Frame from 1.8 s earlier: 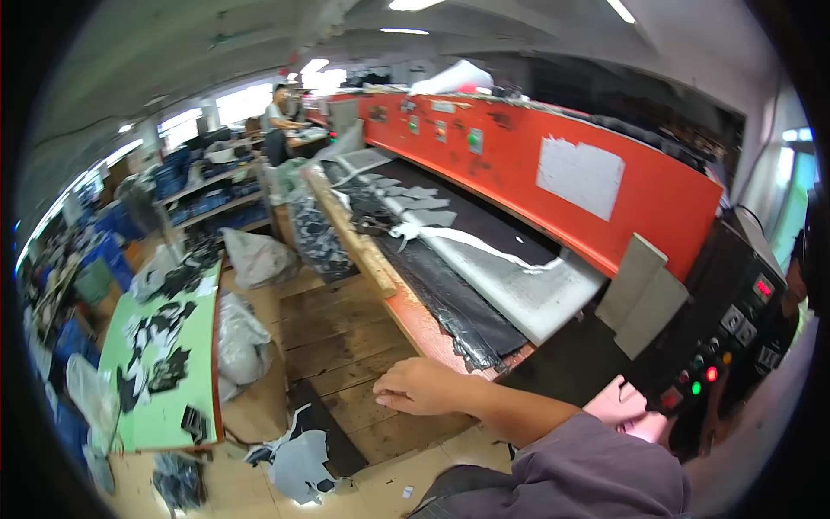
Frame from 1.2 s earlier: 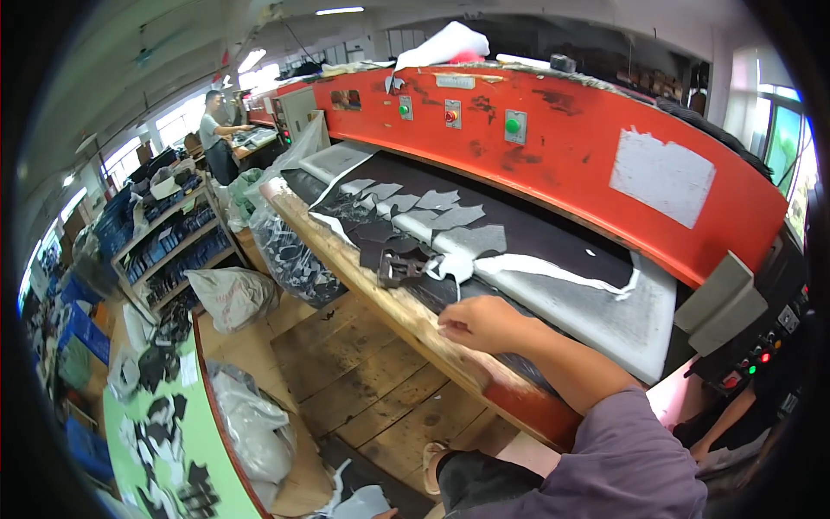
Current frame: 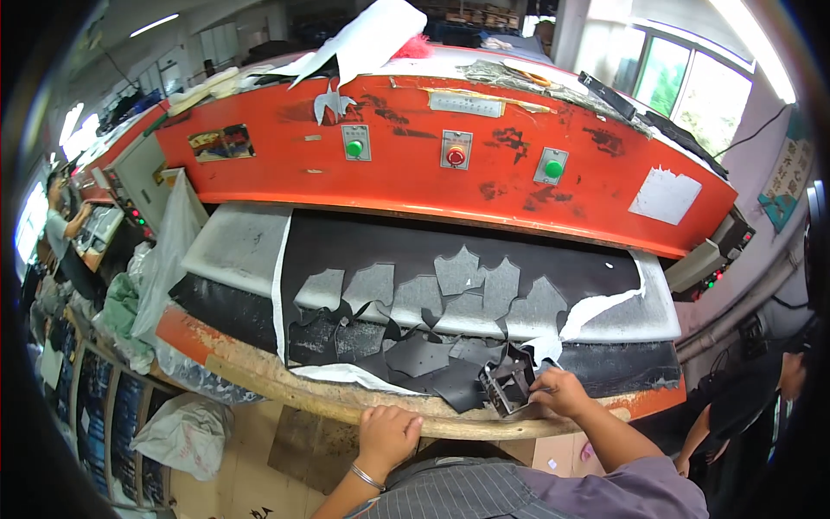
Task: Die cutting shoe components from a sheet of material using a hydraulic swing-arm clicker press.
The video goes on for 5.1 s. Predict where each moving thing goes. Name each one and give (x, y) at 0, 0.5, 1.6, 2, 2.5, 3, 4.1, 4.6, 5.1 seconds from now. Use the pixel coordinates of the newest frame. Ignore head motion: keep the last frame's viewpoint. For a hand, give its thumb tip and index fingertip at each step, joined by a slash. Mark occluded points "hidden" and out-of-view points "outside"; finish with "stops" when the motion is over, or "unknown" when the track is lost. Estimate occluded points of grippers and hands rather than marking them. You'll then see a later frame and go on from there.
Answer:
metal cutting die: (508, 381) (416, 258) (409, 239) (408, 232) (407, 247) (407, 247) (407, 247) (411, 261) (363, 249)
left hand: (421, 422)/(416, 420) (402, 397)/(399, 396) (382, 281)/(378, 248) (379, 273)/(376, 243) (370, 268)/(364, 244) (318, 164)/(314, 179) (354, 339)/(358, 340) (389, 259)/(394, 263) (318, 364)/(328, 349)
right hand: (529, 400)/(535, 393) (431, 276)/(437, 267) (422, 270)/(427, 245) (423, 264)/(426, 241) (447, 251)/(466, 233) (592, 173)/(628, 182) (373, 272)/(399, 245) (397, 262)/(410, 259) (349, 258)/(361, 255)

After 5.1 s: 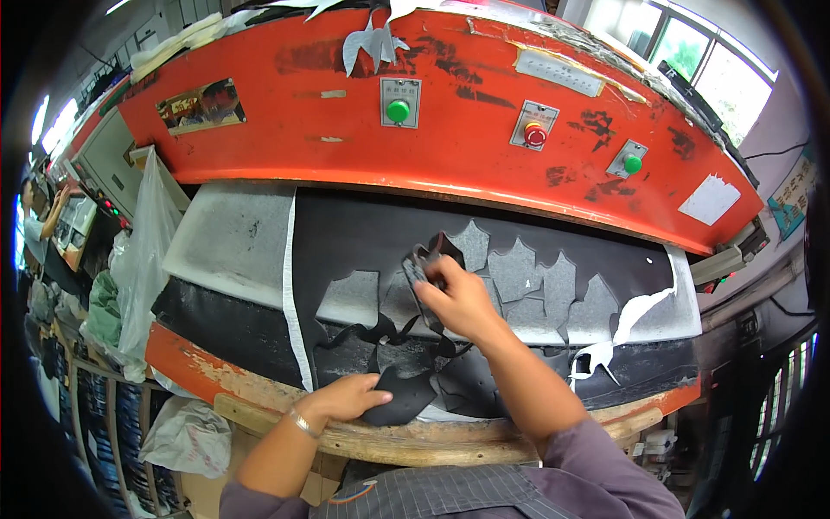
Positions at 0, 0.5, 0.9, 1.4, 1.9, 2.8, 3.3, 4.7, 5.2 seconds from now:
metal cutting die: (431, 270) (411, 233) (411, 228) (411, 241) (411, 241) (411, 241) (423, 236) (360, 230) (356, 220)
left hand: (384, 401)/(388, 379) (403, 279)/(367, 221) (405, 266)/(379, 216) (402, 264)/(376, 216) (398, 186)/(379, 202) (353, 453)/(348, 446) (380, 312)/(388, 295) (352, 272)/(325, 209) (344, 264)/(327, 199)
right hand: (420, 288)/(430, 278) (426, 246)/(443, 217) (430, 251)/(444, 229) (436, 250)/(453, 227) (703, 210)/(722, 217) (395, 465)/(401, 446) (415, 253)/(441, 230) (385, 262)/(403, 227) (379, 257)/(395, 221)

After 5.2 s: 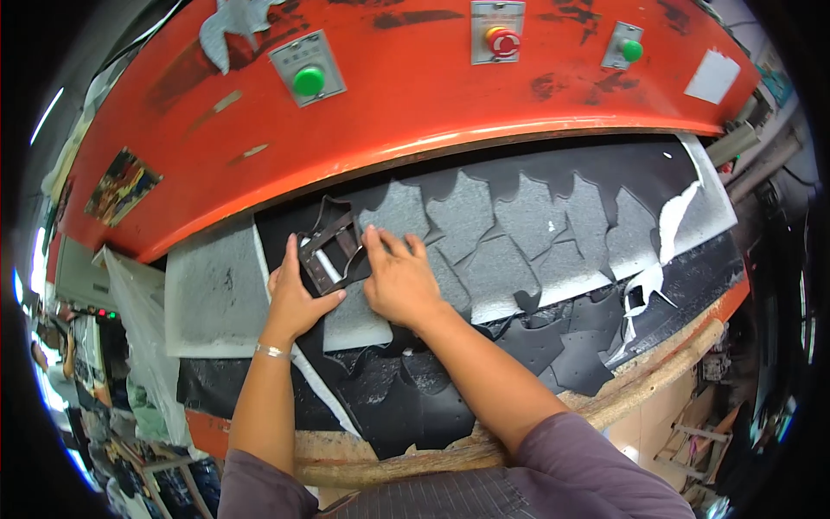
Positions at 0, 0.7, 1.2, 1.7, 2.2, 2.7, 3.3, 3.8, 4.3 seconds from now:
metal cutting die: (332, 247) (342, 257) (339, 254) (347, 266) (350, 287) (310, 309) (299, 330) (291, 325) (296, 358)
left hand: (340, 300)/(291, 237) (348, 310)/(313, 279) (345, 308)/(312, 277) (337, 380)/(312, 352) (326, 377)/(308, 358) (322, 374)/(285, 348) (329, 379)/(307, 350) (327, 379)/(299, 352) (380, 359)/(373, 335)
right hand: (373, 279)/(375, 230) (386, 290)/(386, 241) (382, 289)/(383, 241) (388, 290)/(387, 241) (335, 280)/(338, 277) (327, 275)/(339, 273) (360, 316)/(350, 282) (354, 318)/(340, 287) (712, 150)/(713, 135)

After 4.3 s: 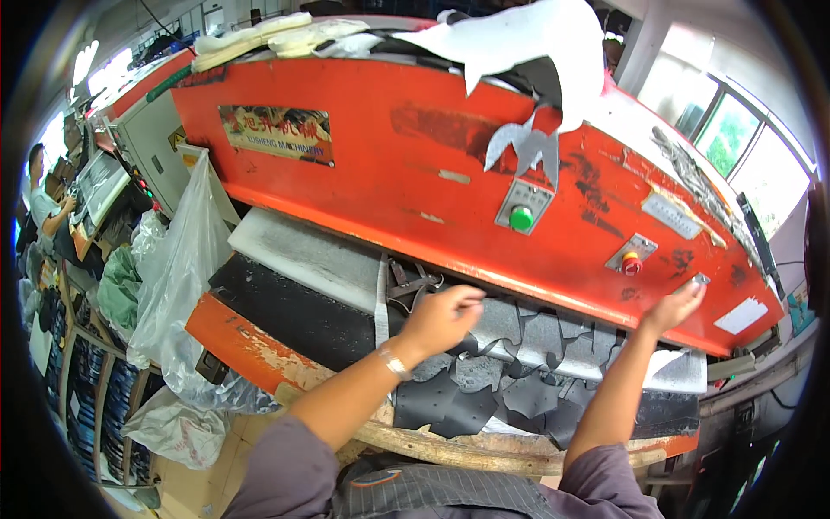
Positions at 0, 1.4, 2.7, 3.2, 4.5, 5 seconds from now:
metal cutting die: (410, 283) (417, 248) (453, 241) (451, 235) (447, 237) hidden
left hand: (479, 310)/(478, 296) (400, 352)/(395, 332) (405, 301)/(398, 270) (429, 279)/(421, 239) (412, 237)/(401, 207) (520, 263)/(499, 274)
right hand: (695, 284)/(700, 281) (387, 302)/(404, 266) (475, 251)/(456, 251) (475, 267)/(481, 234) (559, 243)/(584, 227) (698, 283)/(702, 286)

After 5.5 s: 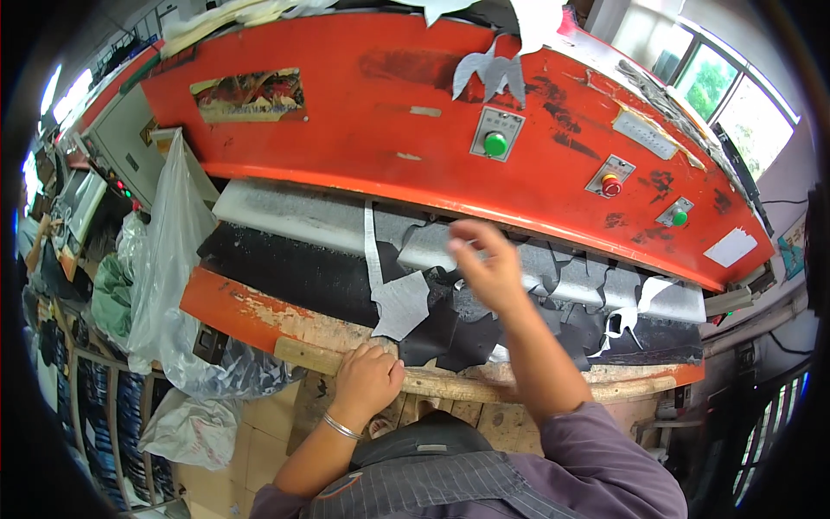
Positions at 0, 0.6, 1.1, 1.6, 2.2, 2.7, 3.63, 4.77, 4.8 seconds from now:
metal cutting die: hidden (431, 190) (456, 197) (421, 215) (403, 173) (400, 168) (400, 167) hidden hidden
black cut shoe piece: hidden hidden (447, 210) (425, 258) (397, 318) stops
left hand: (400, 366)/(392, 370) (420, 271)/(420, 270) (428, 234)/(417, 219) (435, 258)/(421, 218) (378, 248)/(369, 217) (384, 206)/(363, 175) (377, 200)/(356, 172) (394, 380)/(385, 382) (394, 378)/(386, 380)
right hand: (451, 246)/(456, 230) (411, 205)/(438, 194) (468, 193)/(456, 188) (421, 202)/(418, 198) (408, 191)/(395, 191) (415, 193)/(431, 165) (432, 187)/(450, 159) (416, 278)/(417, 255) (365, 300)/(367, 273)

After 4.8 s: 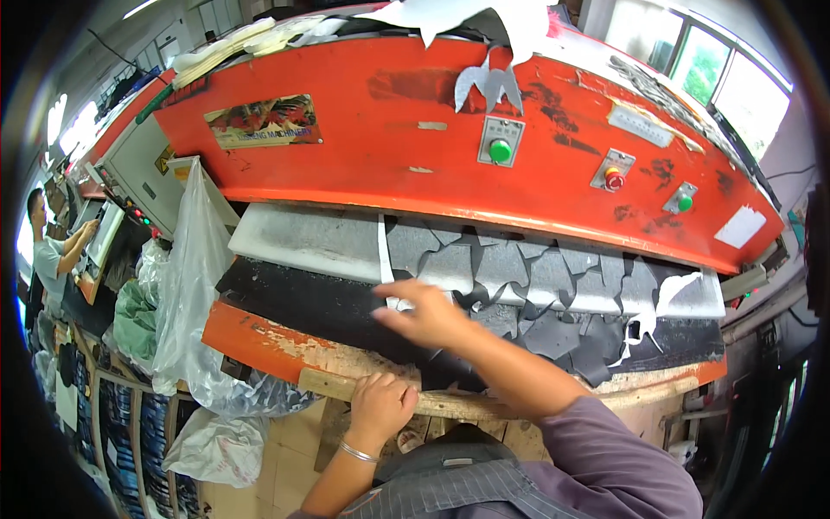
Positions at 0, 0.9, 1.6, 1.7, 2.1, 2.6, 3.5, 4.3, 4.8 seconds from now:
metal cutting die: hidden (417, 184) (595, 332) (583, 325) (639, 341) (643, 335) stops
pile of black cut pieces: (568, 344) (568, 344) (568, 344) (568, 344) (568, 344) (543, 343) (538, 327) (438, 341) (450, 365)
white-backed cut shoe piece: hidden hidden (576, 320) (556, 326) (503, 350) (396, 328) (392, 334) (458, 301) hidden
left hand: (414, 390)/(406, 393) (385, 256)/(370, 236) (477, 319)/(473, 295) (538, 340)/(530, 314) (498, 343)/(488, 339) (399, 343)/(376, 326) (385, 352)/(374, 314) (439, 338)/(444, 316) (410, 236)/(415, 226)
right hand: (382, 317)/(382, 292) (393, 207)/(411, 186) (588, 349)/(598, 313) (577, 363)/(582, 318) (626, 371)/(635, 340) (591, 367)/(592, 315) (557, 337)/(564, 322) (474, 342)/(470, 304) (487, 374)/(477, 345)

